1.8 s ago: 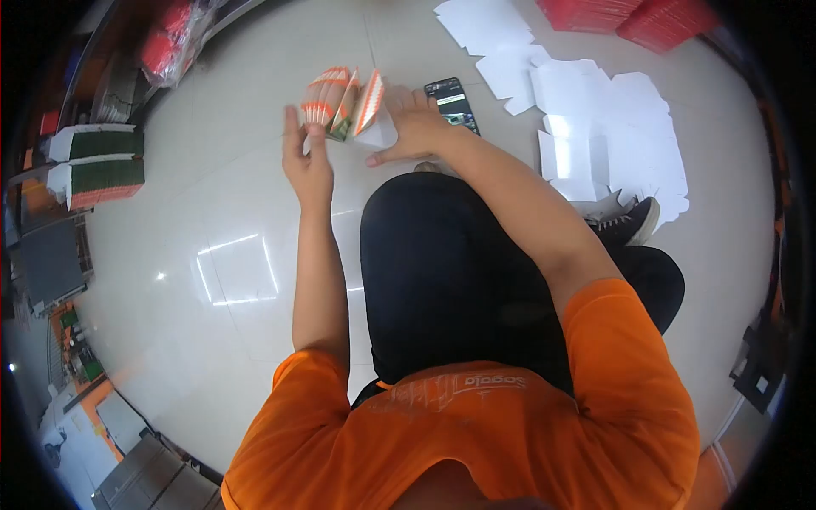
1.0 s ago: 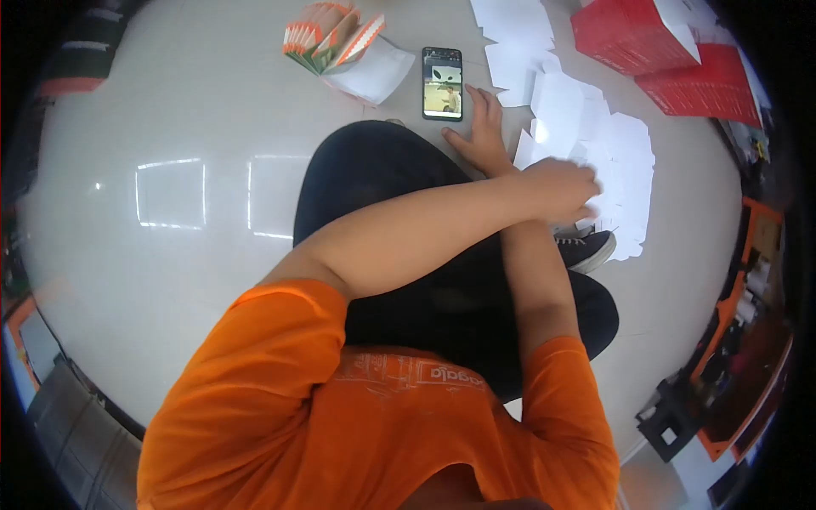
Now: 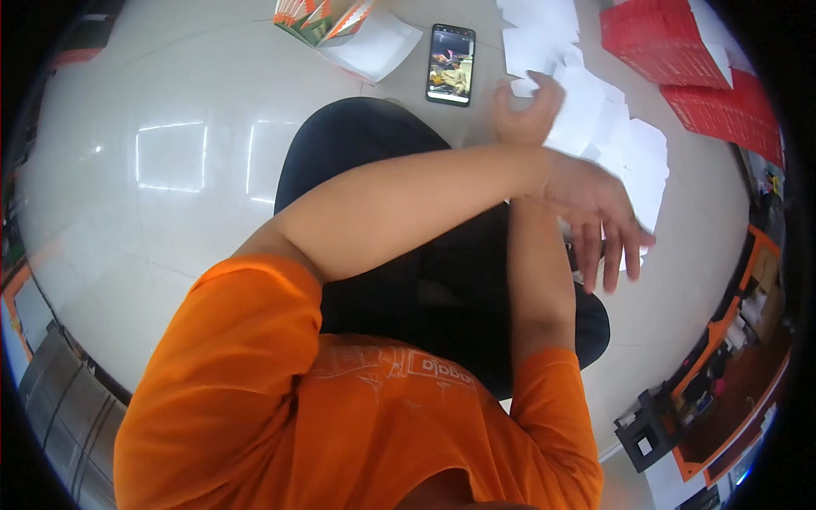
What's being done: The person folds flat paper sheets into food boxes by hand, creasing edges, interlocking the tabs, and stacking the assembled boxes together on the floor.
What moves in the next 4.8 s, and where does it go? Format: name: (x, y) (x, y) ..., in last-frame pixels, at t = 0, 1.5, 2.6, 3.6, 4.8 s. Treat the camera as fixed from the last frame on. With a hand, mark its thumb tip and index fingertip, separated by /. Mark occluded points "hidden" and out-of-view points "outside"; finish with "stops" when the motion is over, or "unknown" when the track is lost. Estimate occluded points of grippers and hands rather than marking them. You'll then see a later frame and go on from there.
printed paper food box sheet with white inside: (604, 145) (621, 228) (651, 184) (652, 186) (647, 115)
left hand: (642, 255)/(615, 276) (621, 259)/(633, 208) (640, 178)/(629, 162) (640, 202)/(643, 175) (637, 131)/(613, 93)
right hand: (498, 84)/(533, 73) (680, 209)/(675, 198) (648, 187)/(654, 176) (643, 182)/(647, 170) (602, 173)/(607, 171)

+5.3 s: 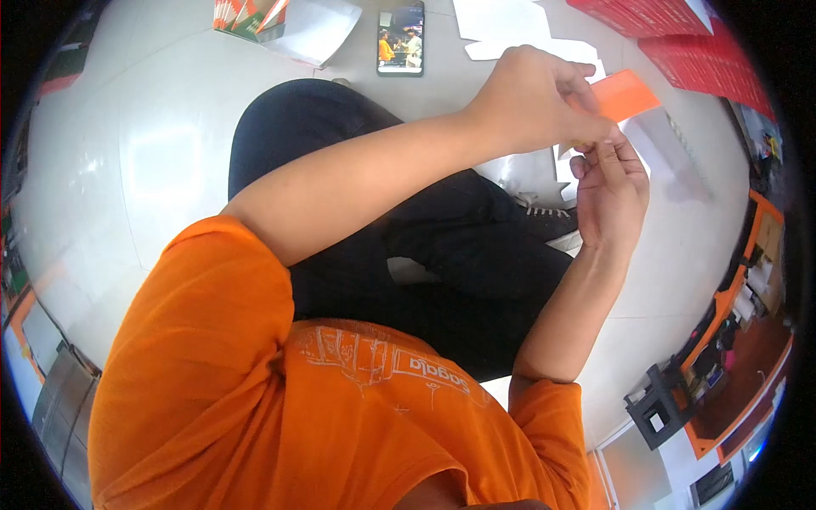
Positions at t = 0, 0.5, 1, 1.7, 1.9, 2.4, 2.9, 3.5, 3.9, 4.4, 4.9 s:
printed paper food box sheet with white inside: (637, 122) (650, 122) (666, 129) (672, 168) (665, 187) (615, 115) (598, 168) (575, 177) (562, 179) (561, 182) (552, 182)
left hand: (602, 139)/(585, 115) (603, 105)/(595, 94) (612, 112)/(611, 103) (615, 142)/(622, 124) (606, 166)/(627, 125) (621, 149)/(613, 88) (589, 174)/(615, 152) (612, 152)/(612, 111) (604, 116)/(600, 95) (594, 99)/(591, 85) (593, 107)/(578, 95)
right hand: (606, 128)/(589, 123) (609, 123)/(594, 119) (624, 128)/(609, 118) (630, 138)/(617, 125) (643, 138)/(619, 125) (647, 141)/(635, 139) (662, 155)/(646, 147) (622, 136)/(616, 127) (616, 123)/(603, 116) (609, 122)/(602, 119) (603, 122)/(602, 120)

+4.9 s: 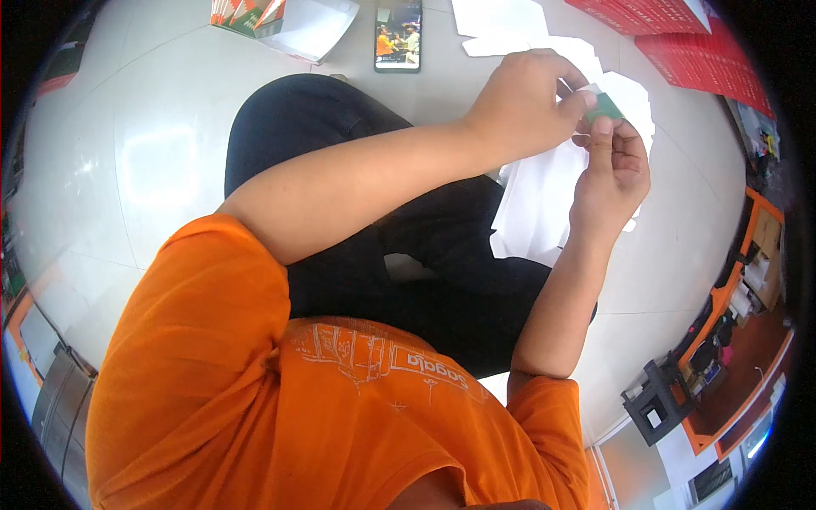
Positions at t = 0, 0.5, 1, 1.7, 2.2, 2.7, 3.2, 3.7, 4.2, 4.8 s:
printed paper food box sheet with white inside: (551, 176) (576, 152) (582, 148) (569, 154) (579, 148) (574, 171) (581, 122) (588, 128) (589, 157) (602, 144)
left hand: (591, 102)/(576, 90) (603, 109)/(585, 88) (608, 113)/(590, 92) (592, 111)/(580, 94) (601, 125)/(595, 106) (600, 150)/(614, 130) (588, 112)/(584, 69) (611, 111)/(620, 83) (608, 154)/(598, 113) (610, 117)/(591, 98)
right hand: (601, 116)/(600, 115) (606, 117)/(604, 115) (615, 122)/(615, 115) (595, 118)/(600, 113) (617, 121)/(616, 108) (628, 127)/(620, 110) (538, 130)/(545, 121) (575, 128)/(569, 116) (604, 142)/(597, 125) (602, 115)/(590, 116)

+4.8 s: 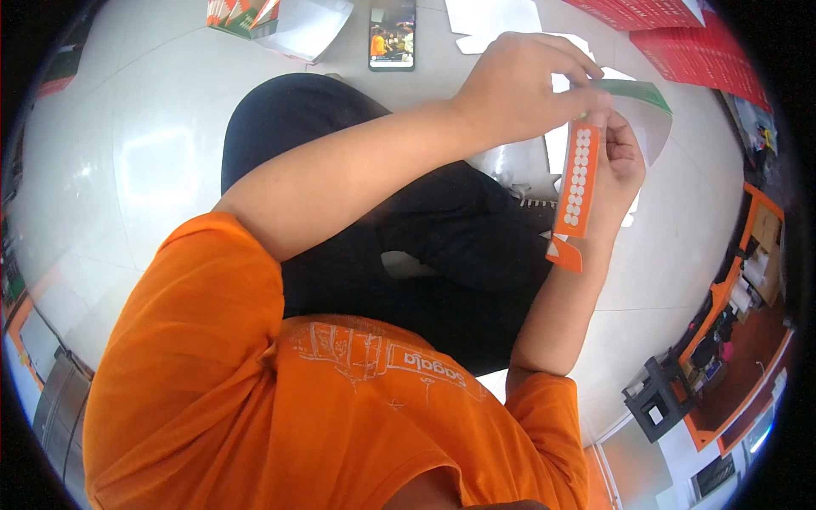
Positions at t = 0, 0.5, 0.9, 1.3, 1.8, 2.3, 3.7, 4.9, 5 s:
printed paper food box sheet with white inside: (597, 138) (593, 133) (584, 143) (583, 143) (571, 147) (580, 166) (553, 156) (573, 133) (568, 132)
left hand: (603, 110)/(584, 91) (605, 94)/(588, 87) (604, 109)/(591, 104) (604, 106)/(599, 107) (615, 88)/(576, 118) (617, 113)/(619, 101) (594, 84)/(579, 67) (570, 115)/(599, 95) (569, 113)/(598, 91)
right hand: (596, 109)/(584, 110) (595, 110)/(592, 108) (598, 116)/(599, 107) (600, 117)/(608, 109) (572, 119)/(617, 102) (622, 124)/(629, 124) (642, 128)/(628, 111) (615, 121)/(613, 135) (611, 114)/(618, 122)

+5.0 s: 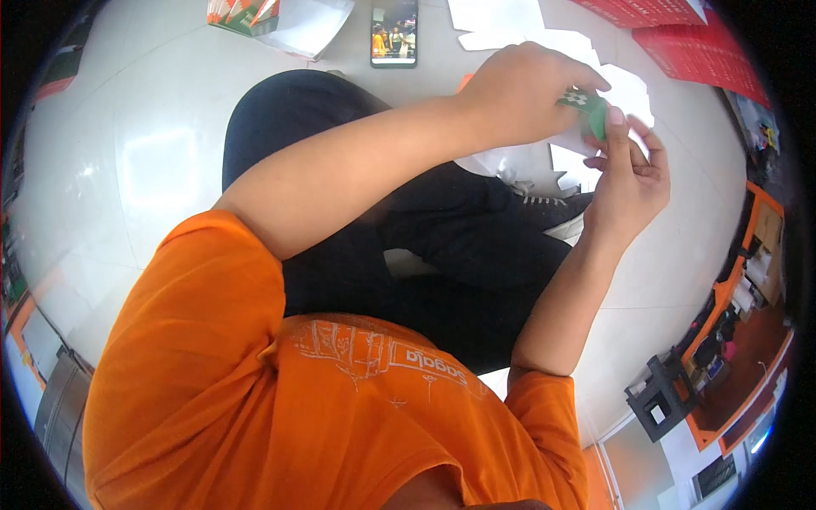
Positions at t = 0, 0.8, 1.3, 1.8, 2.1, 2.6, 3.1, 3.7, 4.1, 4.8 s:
printed paper food box sheet with white inside: (574, 127) (578, 143) (582, 151) (588, 152) (584, 151) (569, 160) (571, 123) (559, 151) (550, 160) (568, 164)
left hand: (574, 109)/(603, 87) (619, 124)/(620, 96) (618, 114)/(615, 100) (616, 110)/(619, 95) (619, 111)/(614, 99) (613, 132)/(612, 110) (599, 66)/(583, 48) (597, 78)/(580, 59) (631, 164)/(609, 64) (618, 115)/(595, 75)
right hand: (616, 109)/(623, 118) (640, 125)/(634, 104) (629, 121)/(632, 118) (624, 114)/(620, 110) (630, 117)/(623, 108) (619, 120)/(617, 120) (603, 129)/(613, 111) (646, 129)/(628, 116) (525, 188)/(602, 87) (626, 125)/(633, 119)

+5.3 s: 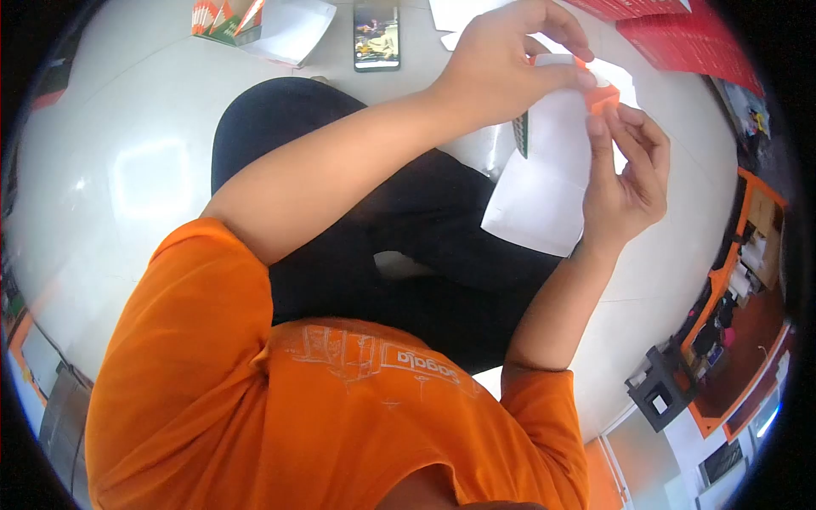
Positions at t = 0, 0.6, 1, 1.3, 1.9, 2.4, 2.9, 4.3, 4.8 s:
printed paper food box sheet with white inside: (556, 150) (552, 149) (547, 143) (543, 146) (544, 142) (542, 136) (536, 136) (531, 140) (538, 142)
left hand: (589, 74)/(585, 52) (588, 105)/(590, 93) (576, 98)/(565, 90) (572, 101)/(567, 95) (568, 92)/(561, 85) (567, 88)/(562, 81) (561, 86)/(556, 84) (567, 78)/(564, 71) (566, 97)/(564, 90)
right hand: (592, 119)/(610, 108) (604, 109)/(600, 100) (611, 108)/(597, 105) (604, 106)/(593, 98) (599, 105)/(590, 101) (598, 102)/(593, 96) (575, 98)/(581, 93) (591, 100)/(584, 95) (585, 104)/(586, 97)

